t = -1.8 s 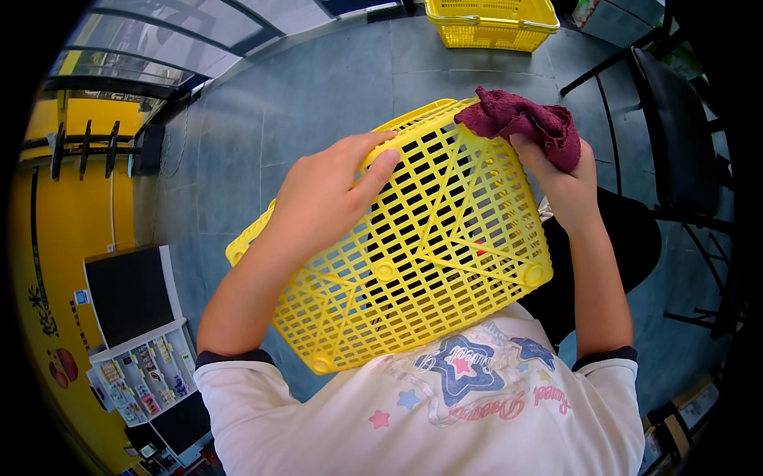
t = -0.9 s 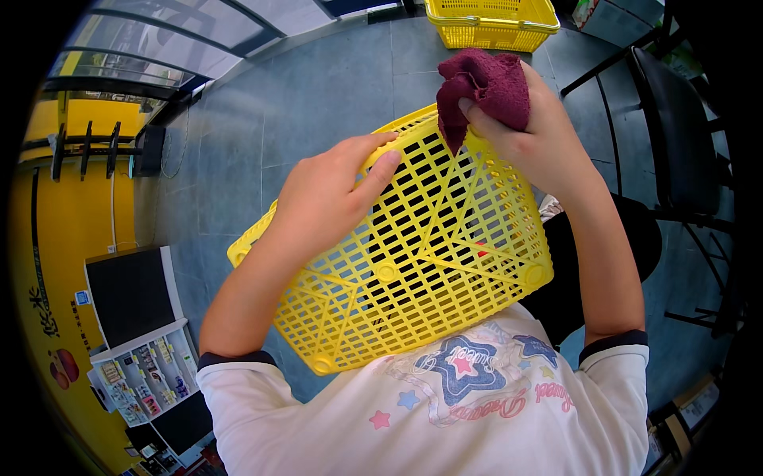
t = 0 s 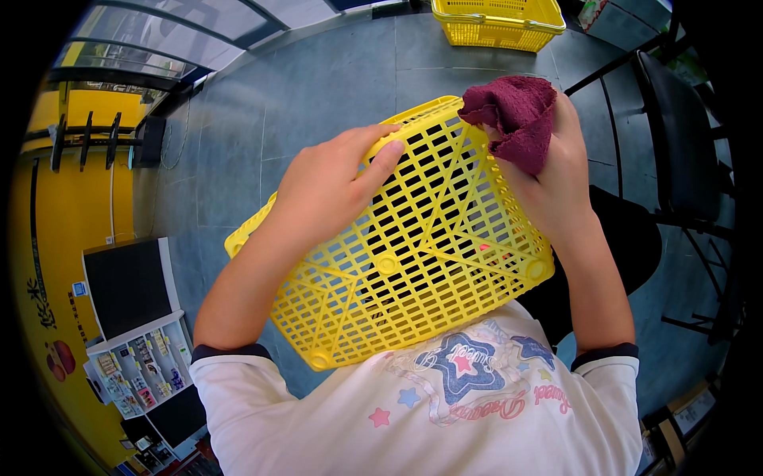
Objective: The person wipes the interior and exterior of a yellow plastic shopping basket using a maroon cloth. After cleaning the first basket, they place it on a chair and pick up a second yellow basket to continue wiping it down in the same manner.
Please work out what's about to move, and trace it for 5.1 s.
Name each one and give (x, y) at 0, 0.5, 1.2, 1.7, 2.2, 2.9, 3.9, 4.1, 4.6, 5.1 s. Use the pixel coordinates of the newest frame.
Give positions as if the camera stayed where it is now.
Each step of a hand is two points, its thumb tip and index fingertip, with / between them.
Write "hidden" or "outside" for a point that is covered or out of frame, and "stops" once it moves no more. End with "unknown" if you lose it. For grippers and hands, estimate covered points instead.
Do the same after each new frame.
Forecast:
maroon cloth: (513, 117) (503, 116) (458, 155) (433, 201) (559, 106) (529, 157) (493, 195) (563, 127) (478, 180) (454, 231)
right hand: (506, 140)/(497, 110) (498, 144)/(501, 110) (476, 190)/(463, 155) (456, 236)/(435, 206) (556, 113)/(547, 92) (502, 186)/(507, 156) (494, 231)/(495, 199) (550, 137)/(546, 121) (482, 225)/(475, 187) (478, 260)/(467, 234)

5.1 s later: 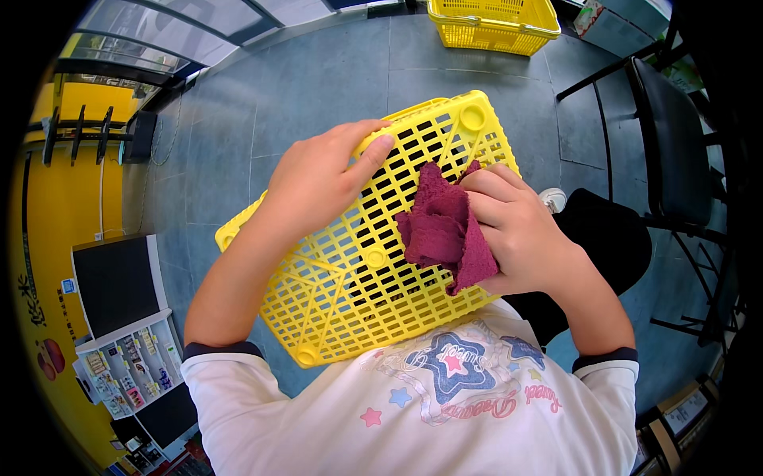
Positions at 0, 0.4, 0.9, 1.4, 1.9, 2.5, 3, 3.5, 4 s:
maroon cloth: (444, 226) (516, 124) (419, 216) (438, 195) (348, 260) (353, 324) (423, 253) (457, 233) (386, 294)
left hand: (390, 139)/(377, 130) (392, 139)/(380, 128) (391, 138)/(383, 128) (400, 136)/(389, 136) (396, 123)/(393, 138) (390, 124)/(390, 129) (389, 123)/(387, 127) (387, 121)/(386, 132) (382, 119)/(385, 125)
right hand: (468, 256)/(457, 229) (492, 161)/(492, 124) (441, 252)/(428, 223) (445, 233)/(427, 206) (378, 298)/(356, 275) (392, 344)/(381, 328) (436, 288)/(426, 262) (429, 279)/(423, 244) (424, 326)/(407, 306)

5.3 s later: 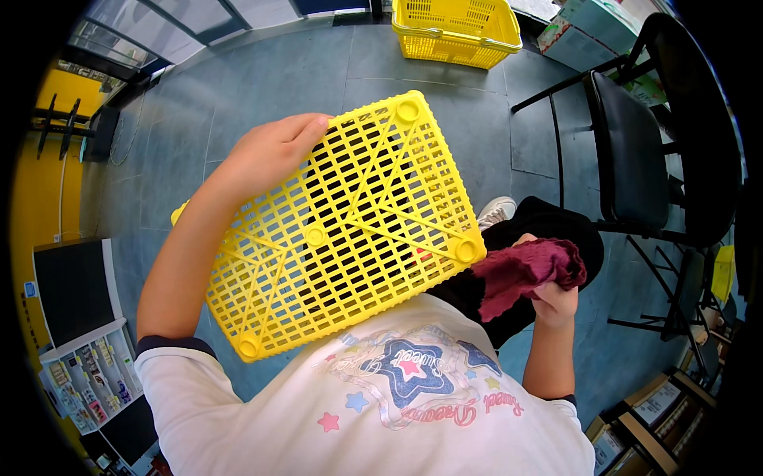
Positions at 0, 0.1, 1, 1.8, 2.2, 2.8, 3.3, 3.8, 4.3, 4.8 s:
yellow plastic shopping basket: (331, 226) (333, 226) (327, 227) (329, 227) (330, 222) (330, 207) (342, 207) (346, 209) (383, 111) (408, 10)
maroon cloth: (531, 271) (585, 213) (507, 237) (538, 203) (515, 160) (455, 136) (480, 181) (474, 215) (479, 191) (489, 191)
left hand: (323, 120)/(329, 124) (324, 120)/(329, 124) (323, 122)/(329, 128) (325, 121)/(330, 129) (327, 119)/(334, 127) (177, 239)/(171, 221) (294, 287)/(276, 274) (264, 281)/(264, 267) (263, 122)/(257, 90) outside
right hand: (538, 279)/(534, 243) (569, 229)/(577, 207) (491, 258)/(496, 232) (552, 196)/(549, 179) (509, 167)/(511, 148) (426, 161)/(431, 123) (477, 169)/(472, 165) (458, 210)/(445, 207) (496, 175)/(483, 170) (495, 179)/(492, 175)

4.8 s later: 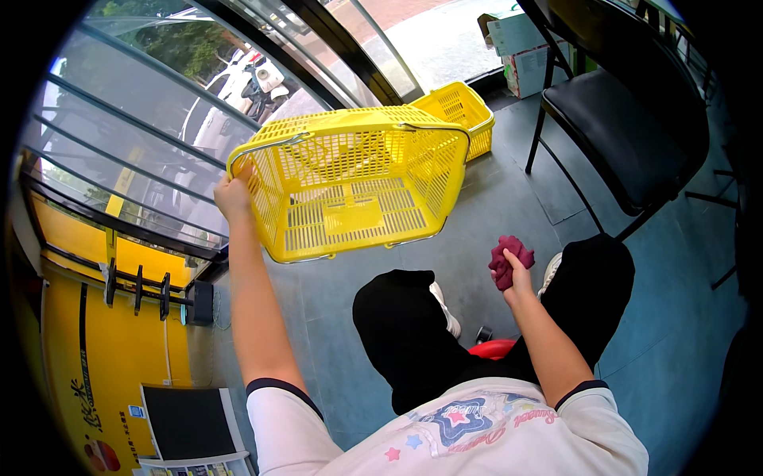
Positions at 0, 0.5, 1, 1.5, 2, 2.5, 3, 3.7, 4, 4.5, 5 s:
yellow plastic shopping basket: (352, 184) (443, 199) (470, 222) (377, 131) (418, 98) (429, 102) (438, 127) stops
maroon cloth: (510, 261) (532, 215) (561, 196) (599, 168) (552, 166) (557, 169) (545, 166) (575, 198) (601, 253) (597, 475) outside
left hand: (249, 167)/(249, 165) (280, 227)/(281, 213) (355, 326)/(350, 293) (343, 229)/(350, 208) (374, 134)/(376, 129) (378, 131)/(382, 129) (386, 141)/(382, 143) (425, 231)/(433, 237) (412, 233)/(426, 236) (448, 269)/(459, 257) (469, 294)/(483, 292)
right hand: (508, 249)/(507, 246) (545, 207)/(529, 195) (577, 226)/(562, 216) (598, 158)/(601, 146) (552, 163)/(558, 152) (558, 163)/(569, 157) (544, 160)/(555, 156) (586, 199)/(580, 180) (629, 270)/(620, 238) outside/(616, 474) outside

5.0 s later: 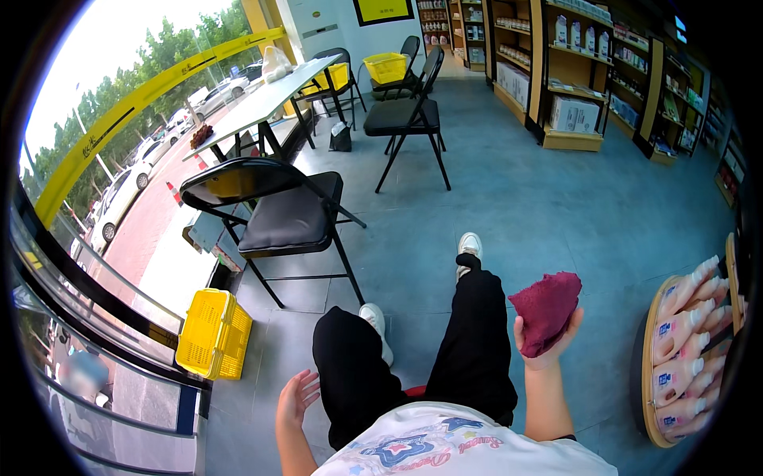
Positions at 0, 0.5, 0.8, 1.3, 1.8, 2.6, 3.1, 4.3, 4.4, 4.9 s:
maroon cloth: (546, 311) (558, 290) (549, 261) (577, 198) (539, 156) (446, 59) (378, 66) (486, 87) (485, 88) (454, 90)
black folding chair: (407, 115) (407, 115) (407, 115) (407, 115) (407, 115) (414, 113) (362, 121) (327, 115) (328, 116) (323, 123)
left hand: (299, 375)/(309, 370) (357, 326)/(363, 327) (360, 320)/(365, 323) (372, 249)/(378, 248) (378, 198)/(381, 200) (430, 116)/(425, 119) (374, 115)/(370, 118) (352, 90)/(347, 80) (352, 79)/(347, 69) (328, 72)/(324, 71)
right hand: (579, 310)/(556, 286) (576, 292)/(562, 274) (568, 263)/(554, 249) (591, 201)/(581, 188) (551, 149)/(542, 143) (446, 52)/(443, 50) (378, 58)/(376, 55) (492, 77)/(486, 78) (491, 77)/(485, 79) (460, 82)/(453, 85)

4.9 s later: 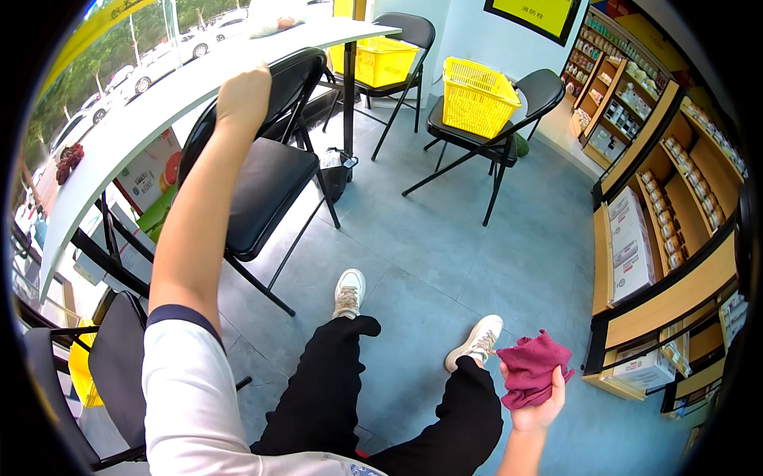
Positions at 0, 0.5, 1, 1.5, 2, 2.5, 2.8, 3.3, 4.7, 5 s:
maroon cloth: (534, 369) (571, 295) (548, 264) (506, 227) (502, 176) (483, 135) (482, 141) (481, 143) (542, 138) (571, 167)
black folding chair: (256, 178) (256, 181) (241, 184) stops
yellow plastic shopping basket: (478, 99) (478, 99) (478, 99) (478, 99) (477, 91) (479, 85) (476, 87) (474, 94) (569, 69) (594, 93)
yellow plastic shopping basket: (374, 61) (374, 61) (374, 61) (374, 61) (374, 61) (374, 61) (374, 61) (379, 58) (419, 72) (442, 80)
left hand: (263, 82)/(254, 76) (238, 103)/(221, 93) (348, 96)/(355, 84) (444, 116)/(451, 119) (448, 83)/(445, 88) (450, 113)/(441, 102) (443, 103)/(433, 104) (375, 52)/(359, 64) (394, 90)/(398, 92) (402, 103)/(410, 103)
right hand: (563, 367)/(547, 343) (599, 295)/(582, 273) (568, 265)/(554, 242) (528, 226)/(505, 215) (522, 170)/(499, 168) (493, 118)/(479, 120) (486, 121)/(482, 123) (486, 126)/(478, 130) (551, 120)/(549, 120) (581, 148)/(580, 147)

